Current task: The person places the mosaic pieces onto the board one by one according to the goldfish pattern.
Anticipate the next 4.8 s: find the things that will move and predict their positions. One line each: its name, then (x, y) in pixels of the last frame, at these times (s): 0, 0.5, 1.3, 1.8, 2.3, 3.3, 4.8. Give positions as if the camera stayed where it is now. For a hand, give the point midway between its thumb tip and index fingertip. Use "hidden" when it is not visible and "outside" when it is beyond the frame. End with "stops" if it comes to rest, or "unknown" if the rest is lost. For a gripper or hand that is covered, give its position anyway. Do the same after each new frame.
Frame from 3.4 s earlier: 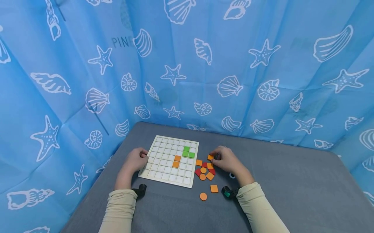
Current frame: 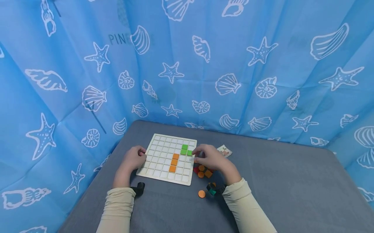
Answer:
red quarter-circle tile: (211, 169) (211, 169) (211, 168) (212, 167) (213, 166) (185, 167) (179, 170)
right hand: (197, 158) (213, 166) (217, 169) (216, 169) (217, 168) (187, 169) (195, 161)

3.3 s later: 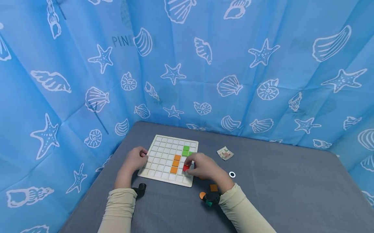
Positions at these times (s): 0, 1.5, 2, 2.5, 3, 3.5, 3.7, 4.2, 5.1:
orange square tile: (210, 164) (210, 164) (210, 164) (210, 164) (210, 164) (193, 155) (183, 153) (173, 154) (171, 156)
right hand: (189, 170) (197, 163) (212, 162) (213, 165) (213, 165) (196, 157) (186, 156) (175, 156) (175, 156)

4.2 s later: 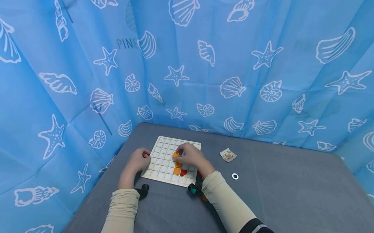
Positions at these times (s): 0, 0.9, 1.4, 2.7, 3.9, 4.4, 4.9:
orange square tile: (212, 177) (212, 177) (212, 177) (213, 177) (210, 172) (190, 164) (174, 161)
right hand: (178, 157) (178, 157) (193, 157) (215, 179) (213, 174) (192, 165) (177, 162)

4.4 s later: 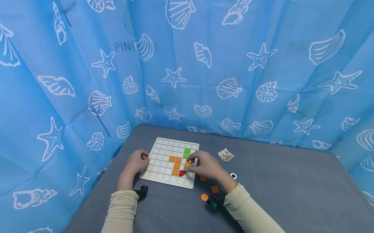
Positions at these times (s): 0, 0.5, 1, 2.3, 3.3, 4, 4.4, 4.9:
orange square tile: (188, 164) (173, 162) (171, 164) stops
orange square tile: (200, 164) (200, 164) (200, 164) (200, 164) (200, 163) (199, 162) (190, 160) (172, 164)
right hand: (190, 166) (175, 163) (173, 164) (197, 156) (201, 165) (201, 164) (191, 162) (174, 166)

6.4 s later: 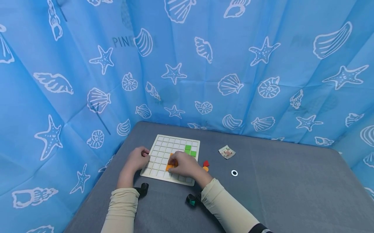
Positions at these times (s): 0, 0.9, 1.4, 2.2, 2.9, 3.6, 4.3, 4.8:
red quarter-circle tile: (206, 164) (206, 164) (206, 164) (205, 160) (173, 161) (164, 167) stops
right hand: (172, 168) (205, 160) (211, 165) (208, 161) (177, 162) (166, 166) (164, 168) (164, 168)

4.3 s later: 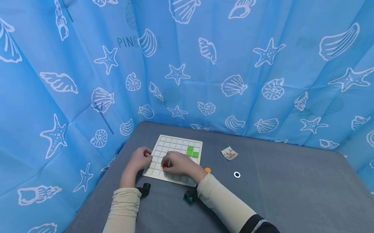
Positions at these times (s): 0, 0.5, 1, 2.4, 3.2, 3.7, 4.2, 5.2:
black and white eye disc: (237, 174) (237, 174) (237, 174) (237, 174) (237, 174) (237, 174) (238, 174) (219, 167)
right hand: (166, 168) (166, 168) (168, 167) (219, 183) (220, 187) (234, 177) (240, 175) (222, 168)

